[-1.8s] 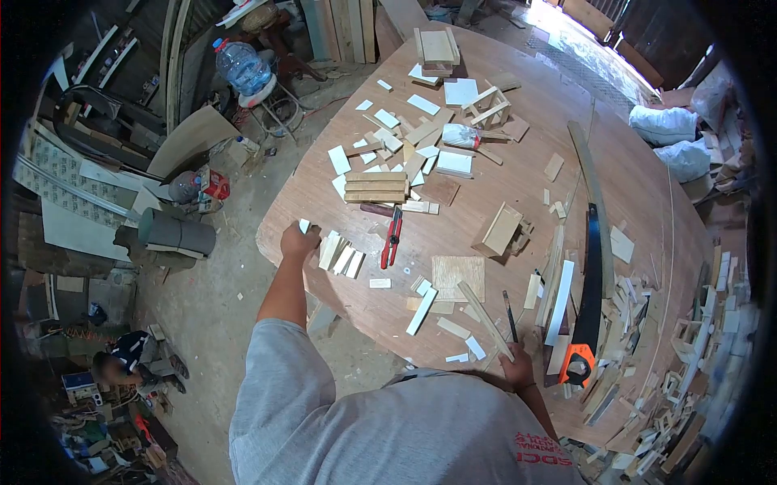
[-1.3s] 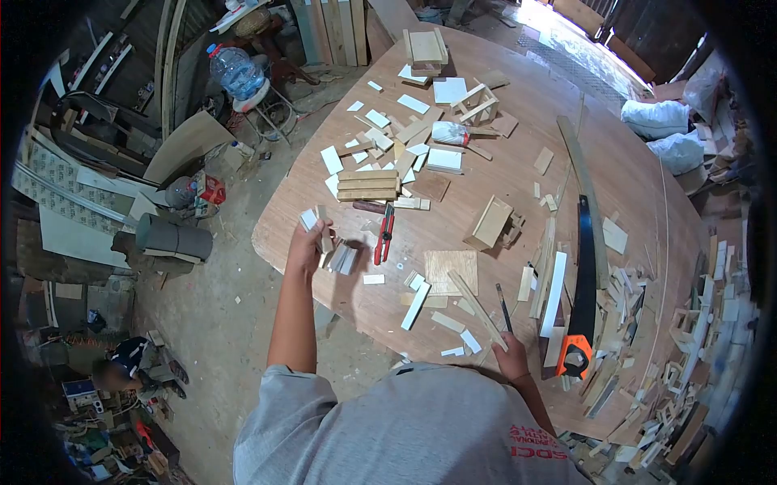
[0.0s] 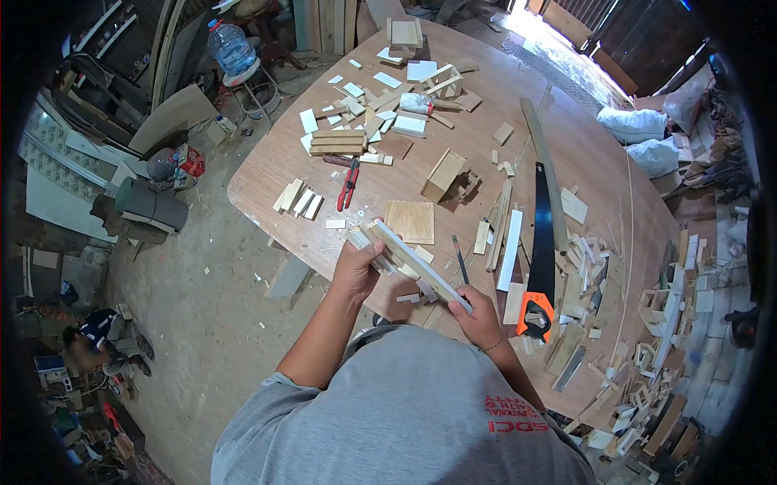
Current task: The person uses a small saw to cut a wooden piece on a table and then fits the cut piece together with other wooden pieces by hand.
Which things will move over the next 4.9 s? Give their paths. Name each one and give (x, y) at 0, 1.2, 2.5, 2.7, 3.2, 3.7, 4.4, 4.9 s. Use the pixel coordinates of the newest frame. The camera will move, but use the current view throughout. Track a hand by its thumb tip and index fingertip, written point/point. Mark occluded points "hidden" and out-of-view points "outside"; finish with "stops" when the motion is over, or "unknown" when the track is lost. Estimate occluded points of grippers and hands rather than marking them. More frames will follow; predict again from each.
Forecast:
long wooden strip with white face: (419, 264) (446, 281) (466, 263) (465, 260) (448, 258) (449, 254) (451, 260) (445, 265)
bunch of short white-faced wood pieces: (369, 247) (394, 271) (324, 197) (303, 183) (281, 174) stops
left hand: (382, 240)/(382, 221) (401, 260)/(402, 251) (320, 185)/(323, 182) (298, 169)/(303, 170) (272, 160)/(278, 164) (294, 183)/(279, 183) (323, 213)/(297, 186) (417, 231)/(421, 219)
right hand: (450, 303)/(456, 296) (472, 321)/(477, 315) (485, 305)/(486, 304) (484, 303)/(485, 302) (467, 296)/(468, 295) stops

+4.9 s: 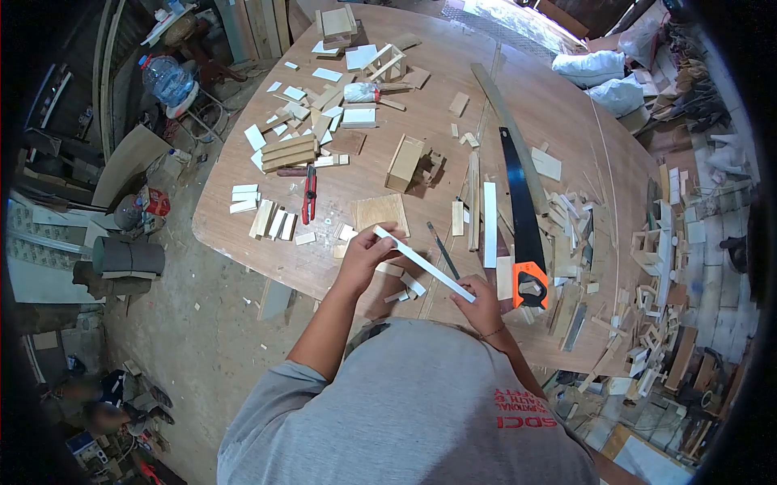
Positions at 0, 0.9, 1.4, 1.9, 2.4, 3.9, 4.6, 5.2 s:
long wooden strip with white face: (424, 263) (431, 305) (464, 337) (472, 354) (493, 350) (470, 337) (420, 281) (408, 273)
left hand: (386, 238)/(388, 221) (383, 295)/(352, 273) (381, 330)/(371, 319) (467, 366)/(463, 355) (433, 357)/(430, 338) (445, 329)/(444, 331) (312, 231)/(292, 218) (300, 232)/(288, 223)
right hand: (454, 294)/(460, 286) (485, 330)/(486, 321) (512, 342)/(510, 337) (524, 354)/(522, 346) (533, 354)/(534, 344) (491, 353)/(491, 339) (435, 311)/(438, 301) (424, 298)/(425, 287)

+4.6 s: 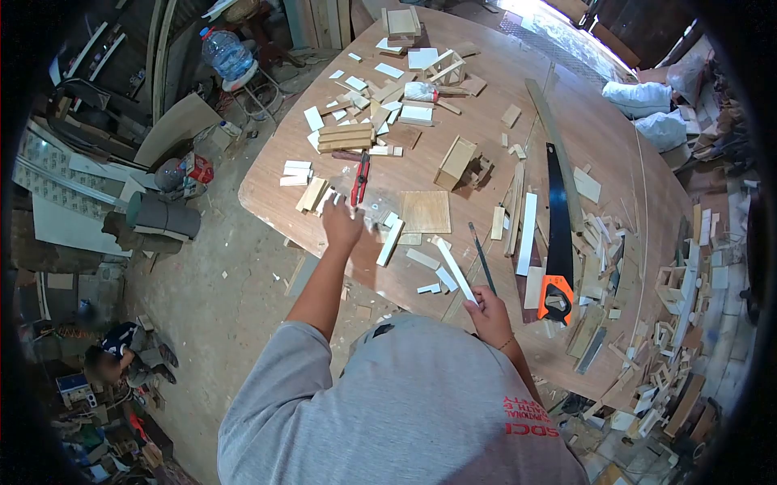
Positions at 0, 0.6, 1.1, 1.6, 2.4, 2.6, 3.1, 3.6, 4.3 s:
long wooden strip with white face: (456, 272) (447, 262) (445, 263) (449, 263) (457, 254) (453, 257) (452, 261) (451, 267) (460, 289)
small white-faced wood block: hidden hidden hidden (345, 209) (408, 218) (409, 221) (410, 232) (412, 240) (440, 269)
left hand: (360, 211)/(343, 196) (347, 212)/(337, 202) (355, 225)/(335, 210) (349, 205)/(348, 210) (410, 225)/(424, 213) (413, 229)/(425, 212) (420, 254)/(427, 231) (429, 267)/(425, 234) (450, 301)/(449, 262)
right hand: (467, 303)/(470, 294) (458, 288)/(460, 278) (457, 288)/(460, 278) (460, 287)/(465, 277) (472, 272)/(477, 259) (471, 277)/(475, 262) (471, 280)/(475, 267) (467, 285)/(472, 271) (456, 302)/(465, 286)

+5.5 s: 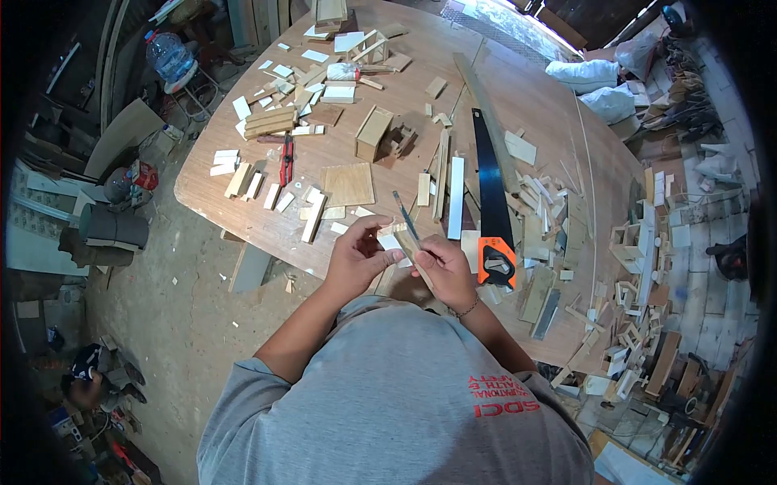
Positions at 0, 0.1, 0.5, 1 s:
long wooden strip with white face: (415, 256) (419, 252) (423, 241) (419, 232)
small white-faced wood block: (393, 247) (398, 246) (407, 240) (397, 230)
left hand: (400, 256)/(389, 226) (405, 256)/(396, 226) (412, 246)/(404, 222) (402, 234)/(390, 211)
right hand: (418, 254)/(412, 254) (421, 253)/(416, 253) (427, 248)/(425, 237) (425, 247)/(423, 222)

